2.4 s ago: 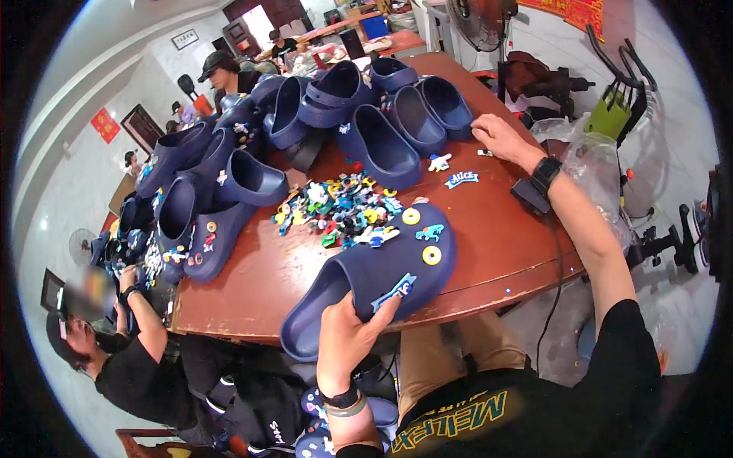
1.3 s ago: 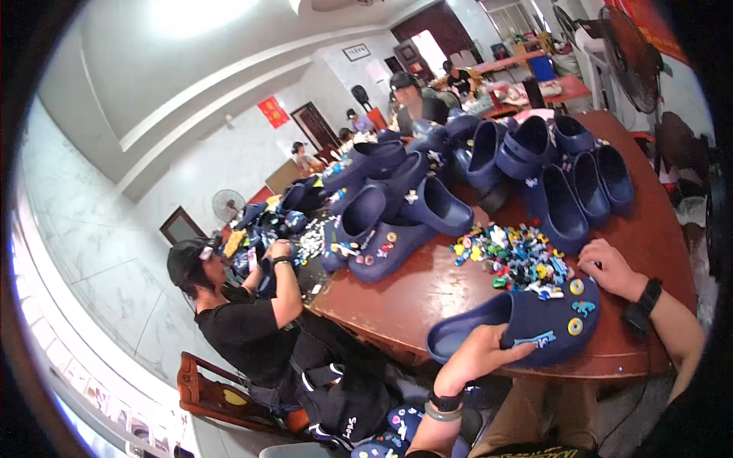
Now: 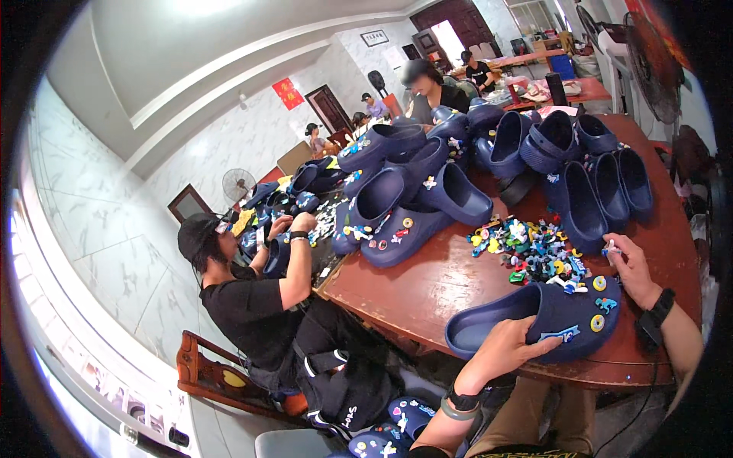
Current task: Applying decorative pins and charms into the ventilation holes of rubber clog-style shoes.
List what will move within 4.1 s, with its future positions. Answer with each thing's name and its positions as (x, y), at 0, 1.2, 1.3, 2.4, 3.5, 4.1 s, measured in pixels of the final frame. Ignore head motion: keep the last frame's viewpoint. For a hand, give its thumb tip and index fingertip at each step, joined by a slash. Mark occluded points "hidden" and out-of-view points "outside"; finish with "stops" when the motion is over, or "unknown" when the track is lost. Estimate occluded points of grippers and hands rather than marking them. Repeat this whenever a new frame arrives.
navy rubber clog: (534, 321) (530, 316) (534, 316) (519, 326) (521, 322) (524, 316)
blue Alice banner charm: (560, 334) (534, 340) (536, 339) (563, 329) stops
yellow ring charm: (599, 283) (581, 284) (584, 284) hidden hidden hidden
yellow ring charm: (597, 323) (577, 326) (579, 327) (591, 323) (592, 314) hidden
long white figure charm: (568, 284) (549, 286) (551, 285) (549, 270) (555, 268) hidden
white rabbit charm: (610, 247) (611, 244) (612, 247) (628, 241) stops
left hand: (554, 341)/(546, 326) (536, 345)/(531, 334) (536, 344)/(531, 334) (556, 335)/(539, 328) (556, 329)/(537, 325) (554, 336)/(543, 323)
right hand: (609, 258)/(604, 246) (615, 240)/(608, 237) (616, 242)/(609, 236) (571, 249)/(576, 255) (603, 229)/(616, 237) (563, 337)/(561, 317)

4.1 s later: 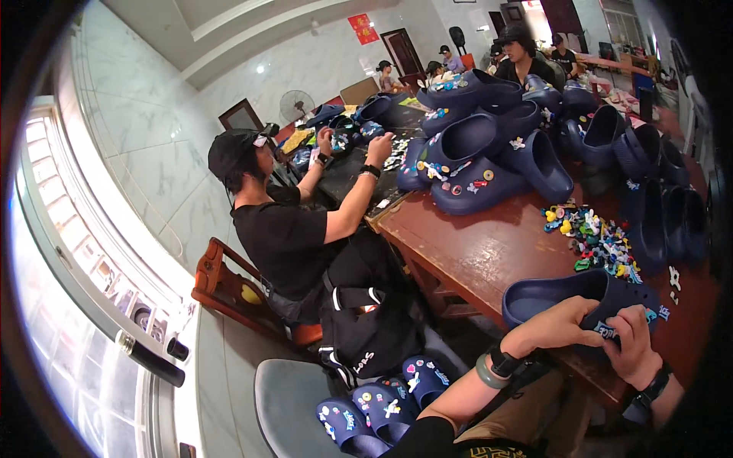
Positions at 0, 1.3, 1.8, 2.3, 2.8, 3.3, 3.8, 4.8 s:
left hand: (600, 337)/(592, 321) (602, 318)/(599, 315) (613, 320)/(610, 328) (605, 312)/(602, 313) (370, 240)/(337, 238) (286, 257)/(331, 216) (284, 257)/(311, 235) (608, 315)/(584, 314)
right hand: (602, 342)/(611, 320) (591, 344)/(600, 327) (628, 295)/(637, 283) (623, 319)/(632, 307) (625, 318)/(637, 320) (634, 303)/(645, 308) (627, 344)/(641, 313) (664, 271)/(658, 268)

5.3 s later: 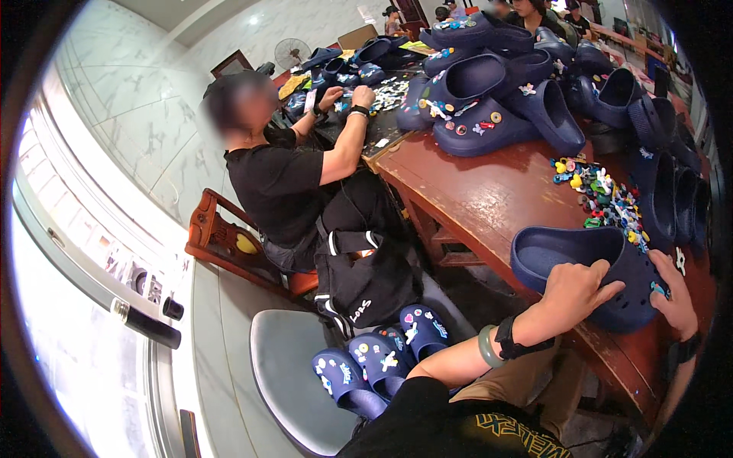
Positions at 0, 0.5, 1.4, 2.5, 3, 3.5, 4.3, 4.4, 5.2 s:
right hand: (652, 300)/(652, 257) (657, 293)/(656, 277) (652, 276)/(654, 282) (657, 277)/(658, 289) (649, 290)/(652, 261) (644, 287)/(651, 276) (652, 271)/(657, 288) stops

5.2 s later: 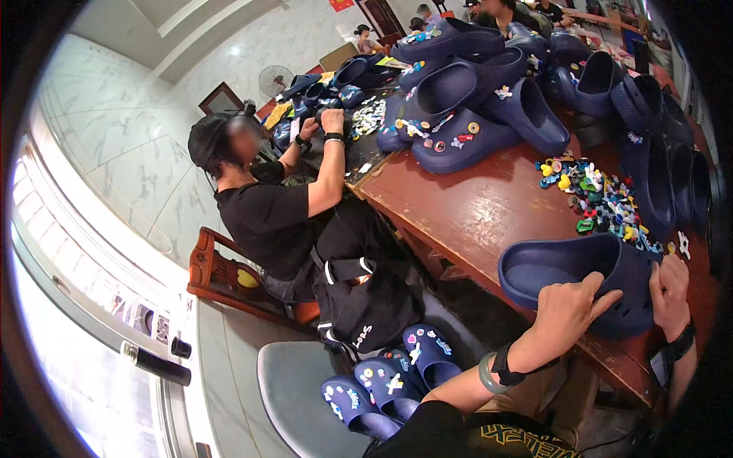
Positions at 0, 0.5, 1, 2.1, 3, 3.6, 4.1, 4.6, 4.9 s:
left hand: (616, 292)/(588, 296) (616, 293)/(588, 295) (614, 287)/(587, 291) (623, 286)/(603, 285) (624, 289)/(599, 292) (622, 283)/(601, 287) unknown
right hand: (658, 267)/(662, 285) (659, 270)/(663, 287) (655, 268)/(660, 281) (658, 286)/(663, 282) (653, 276)/(659, 296) (658, 280)/(654, 251) (653, 288)/(657, 282) (655, 261)/(662, 280) (653, 264)/(660, 280)

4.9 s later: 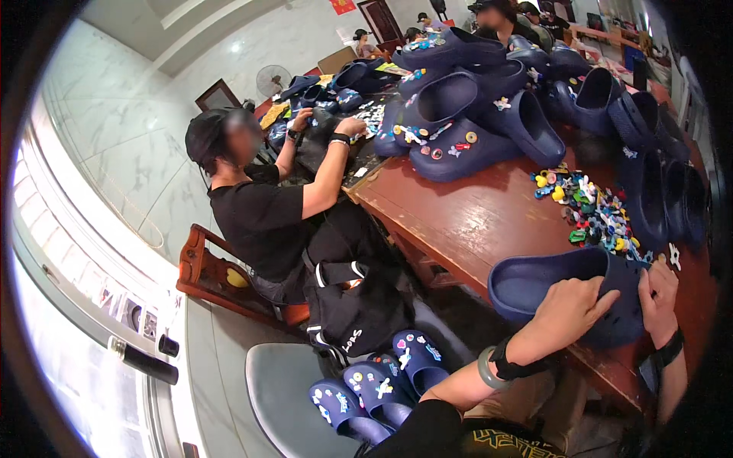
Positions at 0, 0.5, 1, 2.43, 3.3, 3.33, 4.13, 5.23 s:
navy rubber clog: (569, 293) (580, 284) (587, 291) (574, 291) (581, 290) (581, 289) (556, 283) (573, 284)
blue Alice banner charm: hidden hidden (672, 295) (672, 295) (672, 295) (672, 295) hidden (598, 296)
yellow ring charm: hidden hidden (647, 270) (604, 258) (599, 251) (598, 251) (594, 248) (608, 250)
left hand: (615, 294)/(594, 295) (591, 289)/(570, 290) (572, 286)/(562, 289) (575, 300)/(566, 289) (578, 288)/(563, 286) (577, 286)/(561, 285) (574, 287)/(560, 283) (587, 278)/(566, 296)
right hand: (645, 274)/(651, 290) (630, 296)/(628, 279) (656, 268)/(657, 266) (606, 266)/(604, 257) (634, 261)/(631, 254) (643, 260)/(641, 255) (608, 319)/(598, 307) (594, 325)/(597, 308)

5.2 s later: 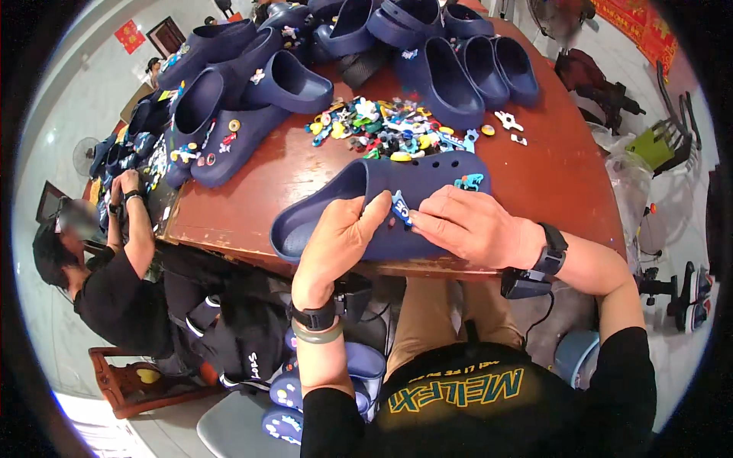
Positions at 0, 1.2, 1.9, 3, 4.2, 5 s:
navy rubber clog: (378, 210) (399, 194) (396, 200) (391, 198) (385, 213) (374, 213)
blue Alice banner charm: (401, 210) (426, 206) (423, 211) (418, 207) (418, 219) (402, 225)
yellow ring charm: (488, 129) (488, 129) (485, 130) (436, 142) (448, 153) (431, 162)
left hand: (389, 196)/(384, 223) (391, 240)/(392, 223) (396, 233)/(393, 221) (404, 223)/(400, 213) (413, 228)/(399, 221) (401, 233)/(392, 219)
right hand: (430, 234)/(418, 218) (430, 252)/(413, 232) (485, 124)/(492, 124) (443, 147)/(432, 139) (442, 166)/(447, 158) (443, 165)/(441, 156)

